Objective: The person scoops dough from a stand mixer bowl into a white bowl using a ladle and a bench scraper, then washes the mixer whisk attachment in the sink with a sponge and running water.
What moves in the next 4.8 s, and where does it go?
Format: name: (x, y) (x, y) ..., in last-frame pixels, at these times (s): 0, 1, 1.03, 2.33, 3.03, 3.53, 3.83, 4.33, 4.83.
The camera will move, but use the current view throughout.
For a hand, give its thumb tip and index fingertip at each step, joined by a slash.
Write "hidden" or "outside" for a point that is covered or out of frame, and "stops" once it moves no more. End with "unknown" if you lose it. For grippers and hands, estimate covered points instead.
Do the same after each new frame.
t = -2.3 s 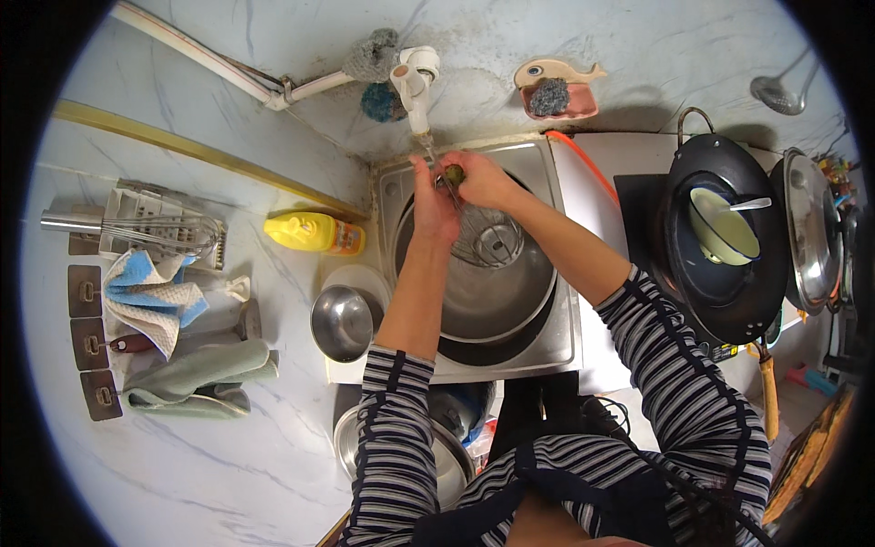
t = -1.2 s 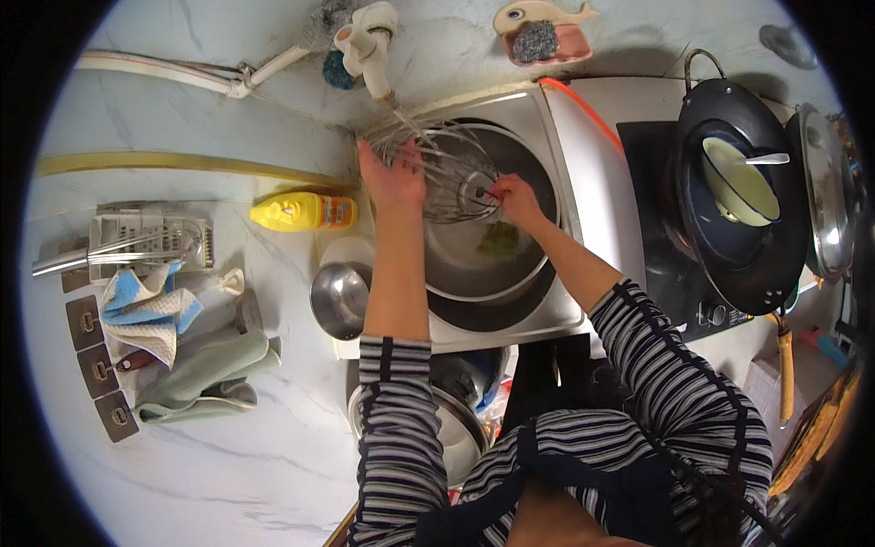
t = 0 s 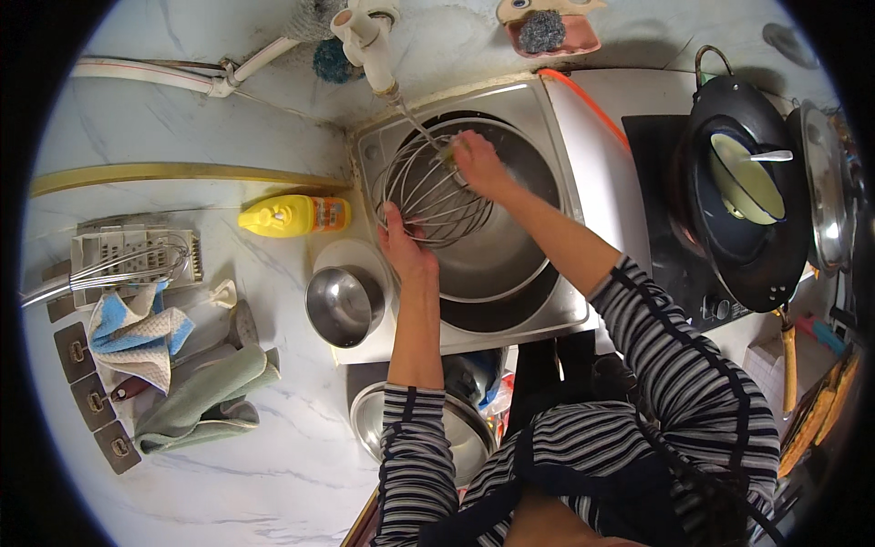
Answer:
large wire mixer whisk attachment: (436, 191) (445, 206) (444, 206) (460, 234) (450, 217) (457, 222) (444, 229) (454, 220) (453, 211)
green scouring sponge: (453, 150) (480, 152) (477, 155) (421, 189) (465, 182) (485, 179) (485, 178) (478, 192) (498, 199)
left hand: (390, 207)/(391, 208) (432, 247)/(427, 243) (427, 246)/(425, 243) (443, 248)/(443, 250) (457, 272)/(449, 270) (449, 257)/(435, 258) (438, 258)/(421, 265) (470, 254)/(450, 257) (481, 249)/(470, 248)
right hand: (454, 154)/(458, 146) (489, 155)/(484, 147) (481, 163)/(476, 152) (430, 204)/(425, 198) (475, 169)/(476, 164) (499, 144)/(494, 155) (488, 183)/(491, 166) (492, 197)/(489, 182) (497, 212)/(493, 201)

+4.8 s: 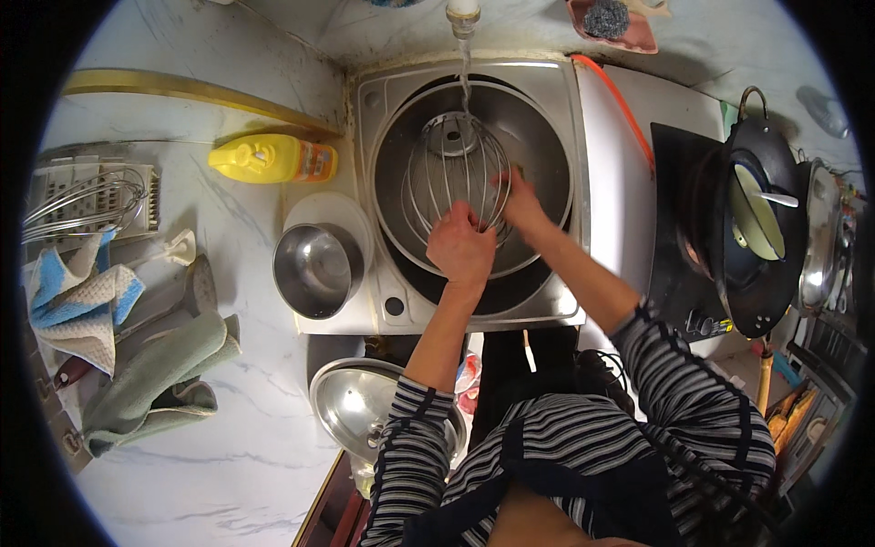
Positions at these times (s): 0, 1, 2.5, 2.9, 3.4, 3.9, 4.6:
large wire mixer whisk attachment: (457, 179) (441, 186) (434, 185) (432, 181) (447, 185) (460, 190) (469, 198)
green scouring sponge: (513, 175) (520, 181) (487, 165) (496, 169) (455, 130) (488, 136) (495, 157)
left hand: (481, 226)/(470, 223) (430, 212)/(425, 205) (446, 221)/(415, 214) (443, 209)/(413, 205) (455, 213)/(446, 183) (475, 238)/(490, 212) (476, 190)/(454, 147)
right hand: (495, 188)/(493, 176) (518, 171)/(519, 159) (494, 149)/(492, 141) (501, 166)/(501, 152) (450, 148)/(448, 134) (475, 154)/(472, 144) (483, 112)/(489, 115)

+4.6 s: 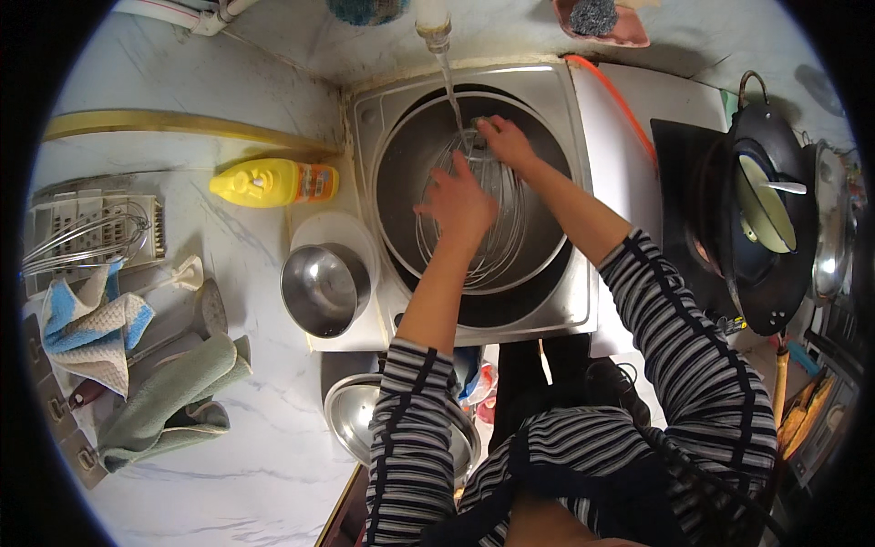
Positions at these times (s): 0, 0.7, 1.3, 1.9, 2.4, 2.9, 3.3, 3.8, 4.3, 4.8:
large wire mixer whisk attachment: (473, 209) (478, 188) (485, 147) (497, 145) (506, 176) (528, 165) (505, 162) (469, 144) (467, 165) (444, 121)
green scouring sponge: (495, 167) (504, 188) stops
left hand: (478, 201)/(454, 159) (436, 172)/(433, 141) (436, 89)/(439, 58) (528, 96)/(532, 50) (556, 186)/(594, 155) (430, 89)/(441, 96) (455, 69)/(461, 79) (450, 65)/(456, 68) (398, 69)/(414, 81) (417, 58)/(408, 56)
right hand: (481, 121)/(489, 124) (504, 100)/(482, 113) (508, 38)/(490, 42) (604, 73)/(571, 74) (578, 207)/(585, 198) (611, 232)/(592, 227) (555, 217)/(540, 209) (529, 147)/(517, 145) (392, 54)/(395, 83) (520, 175)/(521, 173)

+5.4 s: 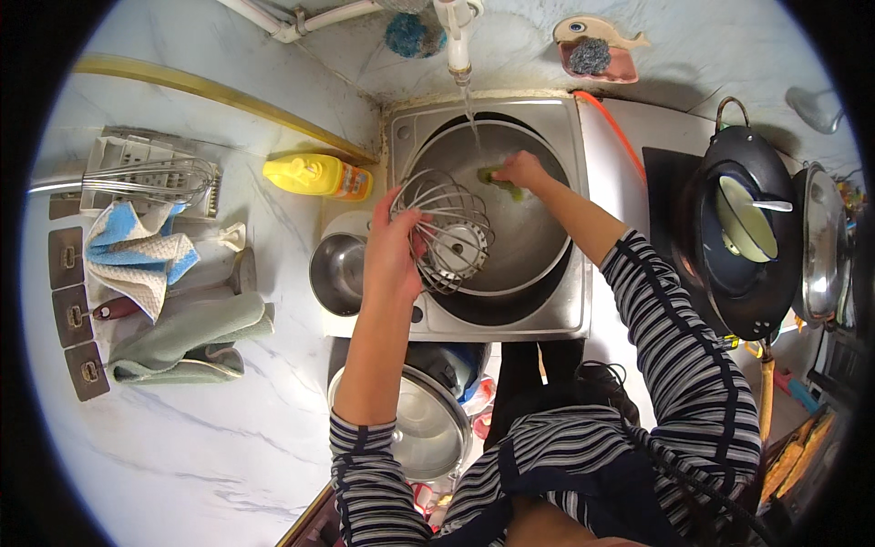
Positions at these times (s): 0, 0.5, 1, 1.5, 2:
large wire mixer whisk attachment: (440, 232) (462, 248) stops
green scouring sponge: (500, 181) (467, 156) (469, 151) (473, 148) (478, 145)
left hand: (414, 212)/(402, 189) (442, 236)/(426, 209) (444, 237)/(426, 208) (451, 238)/(430, 208) (451, 231)/(429, 204)
right hand: (495, 178)/(506, 175) (456, 133)/(456, 139) (462, 147)/(455, 144) (465, 123)/(463, 137) (462, 138)/(467, 141)

